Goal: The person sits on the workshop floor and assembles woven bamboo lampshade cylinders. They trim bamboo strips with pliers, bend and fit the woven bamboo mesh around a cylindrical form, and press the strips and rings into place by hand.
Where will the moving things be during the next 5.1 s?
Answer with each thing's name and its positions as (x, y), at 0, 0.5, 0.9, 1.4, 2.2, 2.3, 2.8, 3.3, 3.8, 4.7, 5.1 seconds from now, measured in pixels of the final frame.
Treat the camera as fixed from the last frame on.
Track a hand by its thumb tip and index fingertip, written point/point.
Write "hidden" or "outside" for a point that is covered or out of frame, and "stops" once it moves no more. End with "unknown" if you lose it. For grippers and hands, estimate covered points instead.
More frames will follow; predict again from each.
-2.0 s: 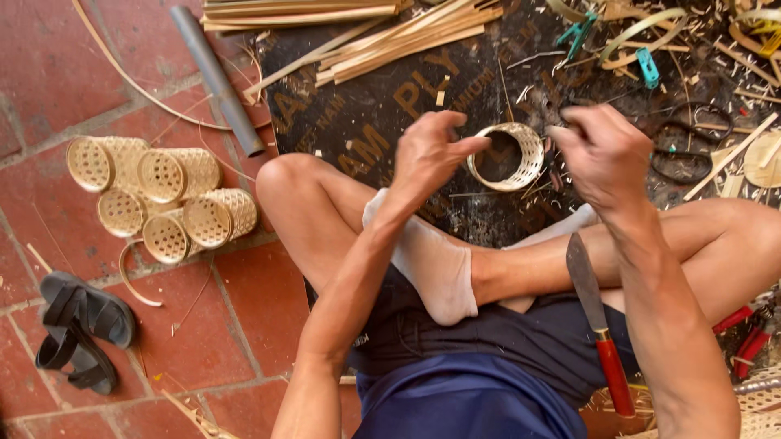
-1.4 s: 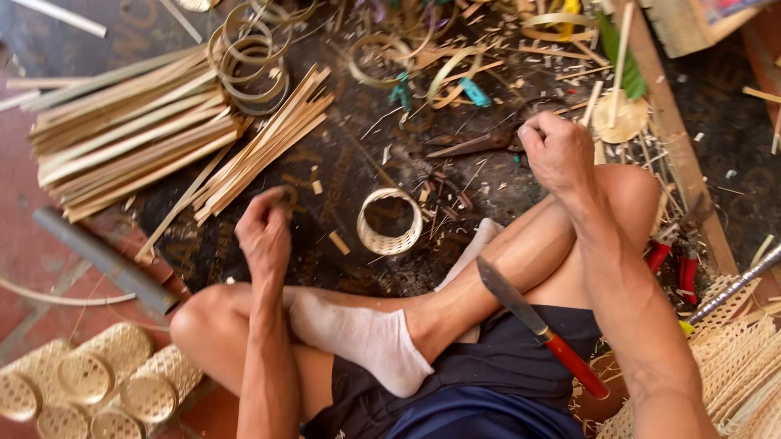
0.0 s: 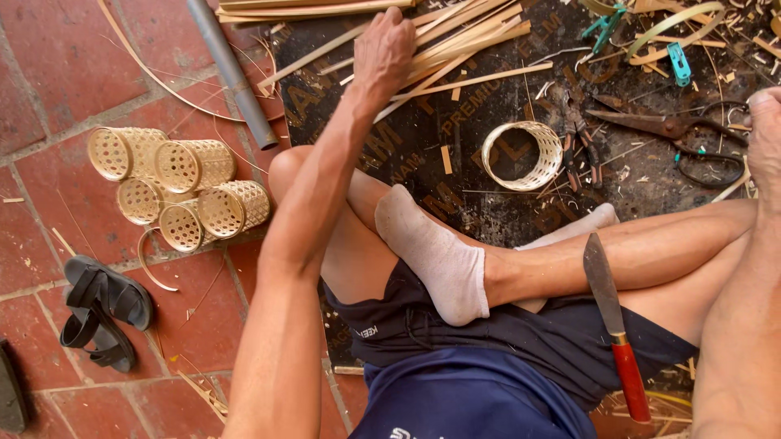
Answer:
gray plastic pipe: (232, 71) (232, 71) (232, 71) (283, 97) (399, 155) (444, 169) (471, 174) (483, 181) (515, 184) (561, 267) (508, 183)
thin bamboo strip: hidden hidden (580, 120) (537, 108) (564, 180) (582, 199) (593, 235) (612, 281) (630, 299) (486, 252) (475, 250)
small bunch of bamboo strips: (445, 43) (399, 92) stops
left hand: (405, 15)/(405, 29) (459, 73)/(465, 72) (450, 177)/(454, 173) (265, 71)/(247, 75) (391, 214)/(394, 149) (418, 219)/(445, 172) (435, 202)/(476, 219) (453, 214)/(485, 222) (469, 223)/(506, 240) (501, 278)/(502, 258) (436, 241)/(476, 241)
right hand: (759, 90)/(743, 98) (676, 91)/(658, 93) (627, 106)/(612, 107) (621, 112)/(621, 107) (722, 195)/(690, 200) (738, 231)/(696, 234) (750, 281)/(705, 273) outside/(742, 338) outside/(775, 380) (490, 246)/(486, 244) (585, 322)/(585, 301)

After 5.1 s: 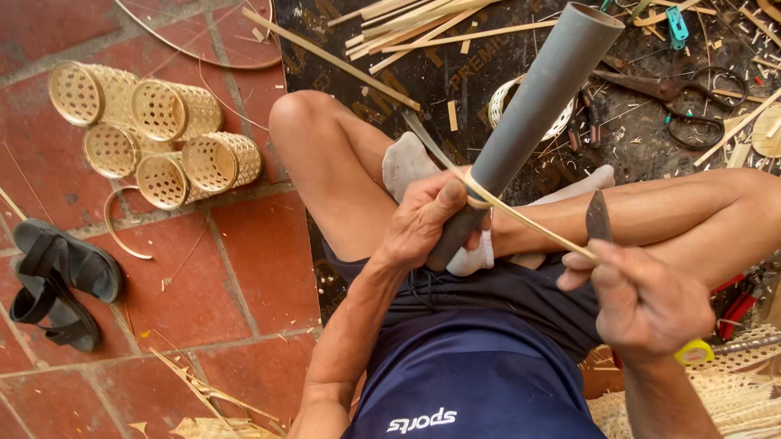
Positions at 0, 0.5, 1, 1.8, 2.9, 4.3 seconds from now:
gray plastic pipe: (527, 128) (537, 132) (548, 136) (497, 200) (278, 222) hidden
thin bamboo strip: (491, 198) (490, 230) (482, 194) (442, 233) (519, 164) (535, 184)
left hand: (452, 187)/(487, 193) (479, 225)/(479, 179) (468, 222)/(468, 191) (424, 235)/(440, 228) (285, 236)/(274, 242) (494, 201)/(507, 189)
right hand: (601, 259)/(600, 242) (495, 206)/(498, 192) (514, 217)/(527, 146) (478, 220)/(460, 166) (520, 161)/(514, 151) (555, 216)/(566, 203)

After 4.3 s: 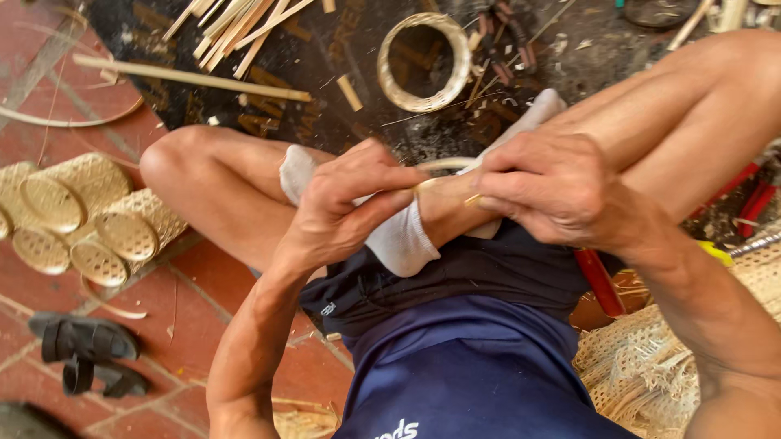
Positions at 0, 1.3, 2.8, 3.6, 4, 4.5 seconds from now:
thin bamboo strip: (445, 165) (481, 113) (451, 101) hidden hidden hidden
open woven bamboo cylinder: (423, 61) (423, 61) (429, 61) (426, 67) (430, 78) (437, 80)
left hand: (407, 196)/(415, 179) (414, 137)/(438, 108) (435, 122)/(434, 117) (419, 139)/(428, 121) (409, 129)/(423, 107) (416, 125)/(423, 108)
right hand: (479, 195)/(483, 181) (534, 163)/(522, 147) (492, 120)/(469, 105) (479, 115)/(456, 99) (471, 122)/(451, 106) (486, 113)/(468, 101)

